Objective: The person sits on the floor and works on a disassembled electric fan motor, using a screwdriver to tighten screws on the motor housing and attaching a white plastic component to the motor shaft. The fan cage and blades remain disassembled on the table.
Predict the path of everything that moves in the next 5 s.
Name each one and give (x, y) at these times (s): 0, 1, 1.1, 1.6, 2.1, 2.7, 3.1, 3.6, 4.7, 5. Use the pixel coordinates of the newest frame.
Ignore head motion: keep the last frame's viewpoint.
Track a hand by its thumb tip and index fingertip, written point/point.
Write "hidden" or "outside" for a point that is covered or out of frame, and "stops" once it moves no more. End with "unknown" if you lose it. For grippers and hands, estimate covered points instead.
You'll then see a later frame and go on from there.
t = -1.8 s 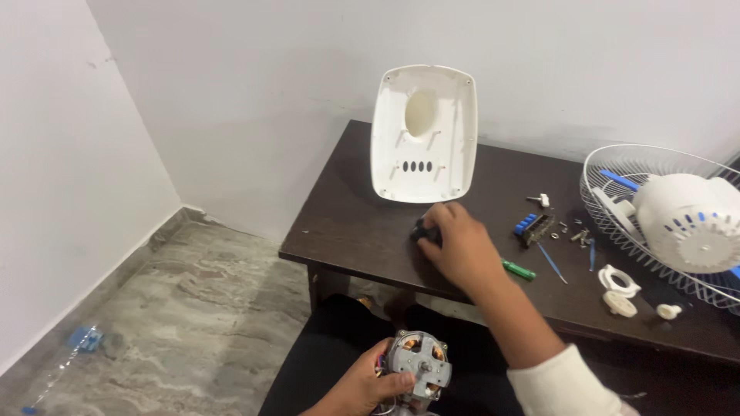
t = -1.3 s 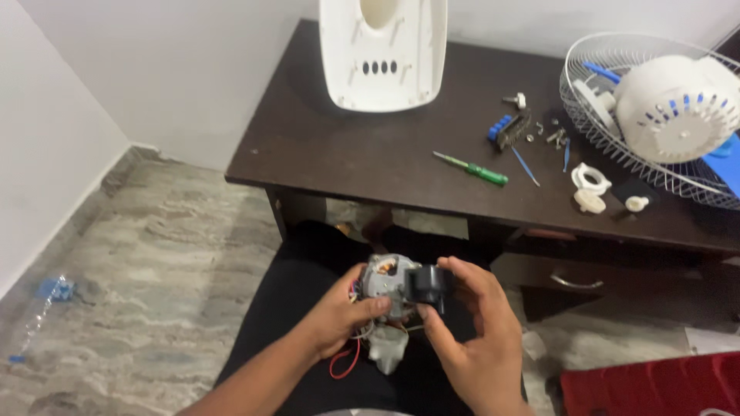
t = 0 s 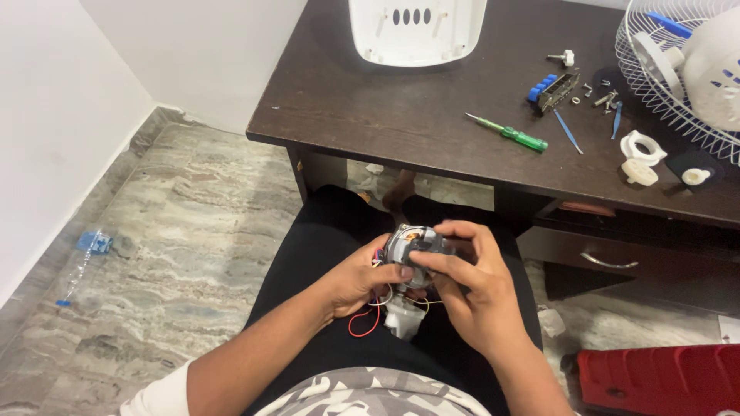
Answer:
black plastic gearbox housing: (425, 255) (429, 271) (431, 272) (430, 278) (423, 282) (420, 234) (419, 230) (419, 229) (415, 238) (407, 253)
left hand: (410, 275)/(416, 248) (407, 292)/(417, 245) (407, 293)/(418, 245) (409, 285)/(416, 246) (402, 278)/(417, 244) (394, 231)/(414, 247) (392, 218)/(416, 239) (389, 217)/(418, 243) (390, 235)/(415, 244) (385, 246)/(420, 242)
right hand: (431, 274)/(414, 252) (436, 291)/(446, 252) (433, 290)/(445, 252) (436, 296)/(446, 260) (428, 305)/(436, 264) (428, 255)/(438, 221) (425, 253)/(434, 217) (427, 250)/(436, 215) (424, 266)/(436, 222) (444, 276)/(459, 229)

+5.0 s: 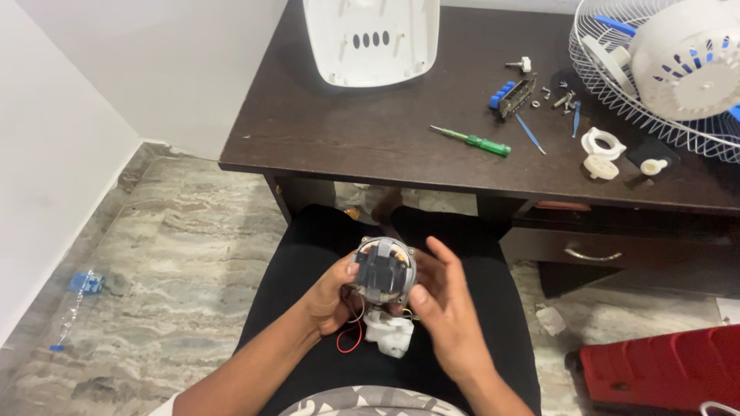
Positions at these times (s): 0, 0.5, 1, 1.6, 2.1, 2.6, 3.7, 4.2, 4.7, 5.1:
black plastic gearbox housing: (380, 270) (379, 291) (377, 283) (397, 303) (400, 308) (406, 304) (402, 299) (409, 294) (398, 293) (387, 309)
left hand: (356, 265)/(395, 257) (354, 282)/(393, 255) (353, 273)/(387, 256) (374, 297)/(395, 261) (375, 308)/(395, 259) (374, 305)/(395, 262) (376, 313)/(393, 261) (399, 313)/(393, 263) (370, 293)/(391, 264) (369, 327)/(391, 260)
right hand: (415, 290)/(431, 240) (377, 336)/(415, 251) (387, 309)/(394, 266) (400, 320)/(405, 284) (408, 325)/(413, 287) (396, 348)/(421, 276) (405, 323)/(424, 295) (412, 314)/(420, 282) (398, 318)/(404, 282) (392, 340)/(395, 294)

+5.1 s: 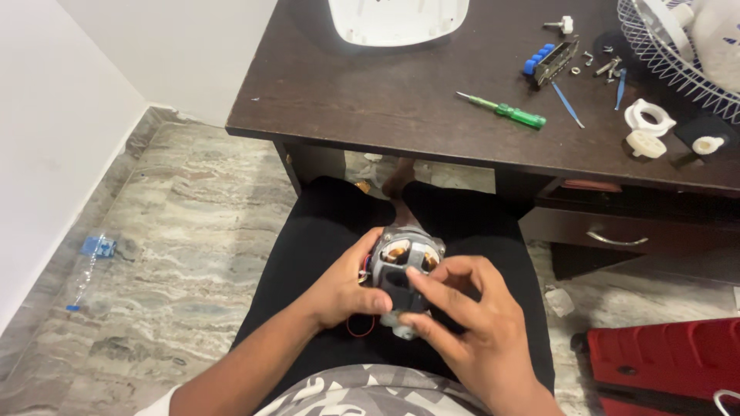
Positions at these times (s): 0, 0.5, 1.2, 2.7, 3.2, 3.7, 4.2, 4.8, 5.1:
metal fan motor with wires: (406, 265) (406, 274) (395, 266) (388, 267) (388, 266) (379, 256) (364, 231) (365, 236) (369, 236)
black plastic gearbox housing: (404, 289) (409, 314) (389, 286) (383, 283) (386, 280) (375, 260) (362, 235) stops
left hand: (385, 307)/(406, 237) (384, 339)/(407, 238) (363, 294)/(398, 236) (356, 280)/(401, 260) (368, 275)/(401, 251) (355, 257)/(390, 238) (343, 229)/(371, 224) stops
right hand: (407, 322)/(413, 274) (390, 355)/(431, 247) (379, 307)/(409, 234) (395, 303)/(399, 263) (396, 299)/(397, 260) (450, 261)/(459, 232) (597, 182)/(604, 173) (620, 78)/(607, 69) (620, 86)/(595, 75)

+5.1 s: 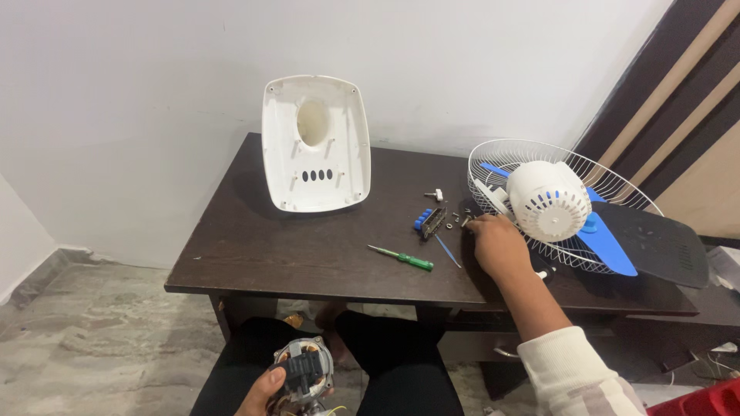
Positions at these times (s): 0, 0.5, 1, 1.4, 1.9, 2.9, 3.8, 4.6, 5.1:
left hand: (277, 363)/(307, 358) (279, 366)/(309, 357) (284, 376)/(311, 360) (291, 376)/(314, 356) (293, 376)/(313, 354) (297, 377)/(314, 356) (297, 375)/(319, 356) (299, 377)/(322, 358) (291, 370)/(313, 357)
right hand: (483, 233)/(467, 225) (467, 228)/(466, 223) (468, 221)/(469, 217) (383, 321)/(379, 323) (337, 395)/(339, 385) (329, 389)/(330, 375) (330, 391)/(331, 377) (329, 393)/(332, 379) (415, 313)/(415, 291)

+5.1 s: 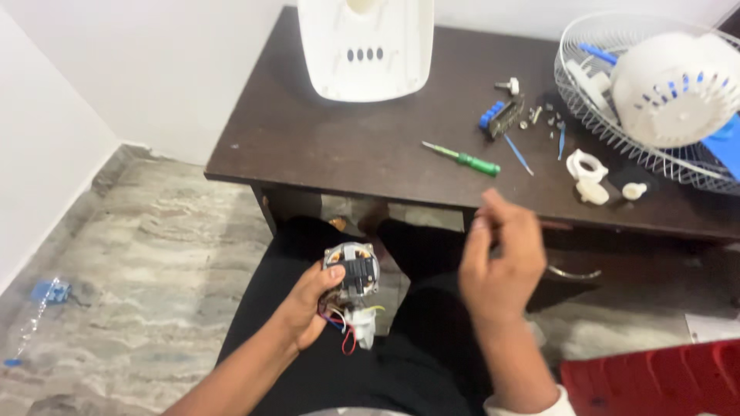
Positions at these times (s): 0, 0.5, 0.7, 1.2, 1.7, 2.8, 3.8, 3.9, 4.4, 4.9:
metal fan motor with wires: (350, 273) (351, 271) (356, 275) (355, 274) (353, 273) (354, 275) (355, 276) (355, 276) (362, 279) (409, 305)
black plastic gearbox housing: (355, 273) (356, 272) (361, 277) (363, 270) (363, 269) (364, 272) (366, 275) (367, 276) (372, 280) (422, 319)
green-handled screwdriver: (462, 158) (450, 185) (426, 277) (401, 278) (394, 282) (388, 287) (384, 285) (384, 283) (399, 287) (454, 306)
left hand: (341, 271)/(362, 261) (340, 268)/(359, 260) (347, 272)/(367, 262) (350, 268)/(369, 263) (350, 266)/(368, 262) (353, 269)/(370, 263) (357, 273)/(371, 266) (356, 272)/(370, 263) (362, 279)/(378, 268) (421, 306)/(424, 294)
right hand: (483, 219)/(486, 195) (458, 196)/(467, 186) (423, 272)/(434, 258) (407, 282)/(409, 259) (394, 284)/(401, 262) (371, 286)/(381, 259) (375, 285)/(375, 259) (383, 286)/(379, 261) (379, 286)/(401, 269) (446, 307)/(461, 283)

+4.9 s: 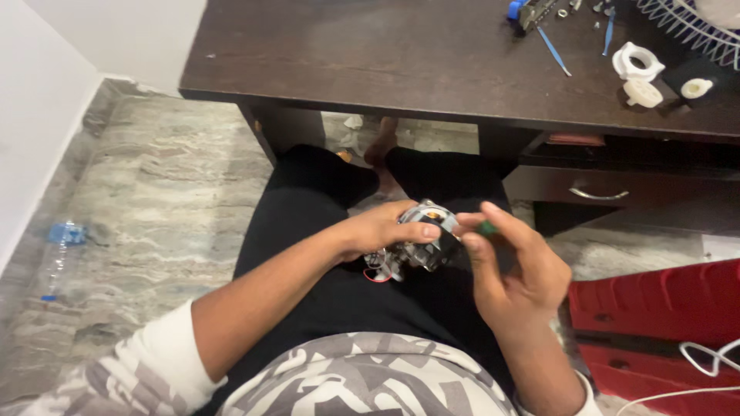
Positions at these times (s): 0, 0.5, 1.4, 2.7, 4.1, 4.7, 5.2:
metal fan motor with wires: (423, 232) (430, 235) (429, 234) (430, 219) (344, 13) (368, 11) (384, 34)
black plastic gearbox housing: (437, 247) (455, 223) (451, 220) (447, 232) (392, 26) (418, 33) (424, 53)
green-handled screwdriver: (476, 229) (501, 245) (490, 233) (495, 259) (462, 91) (453, 88) (467, 97)
left hand: (437, 232)/(439, 222) (445, 202)/(429, 228) (443, 204)/(426, 235) (428, 266)/(429, 225) (357, 59)/(328, 0) (392, 69)/outside (439, 50)/outside
right hand: (467, 231)/(486, 203) (504, 244)/(536, 228) (493, 232)/(503, 202) (484, 258)/(498, 251) (458, 92)/(458, 80) (456, 86)/(451, 85) (453, 91)/(450, 89)

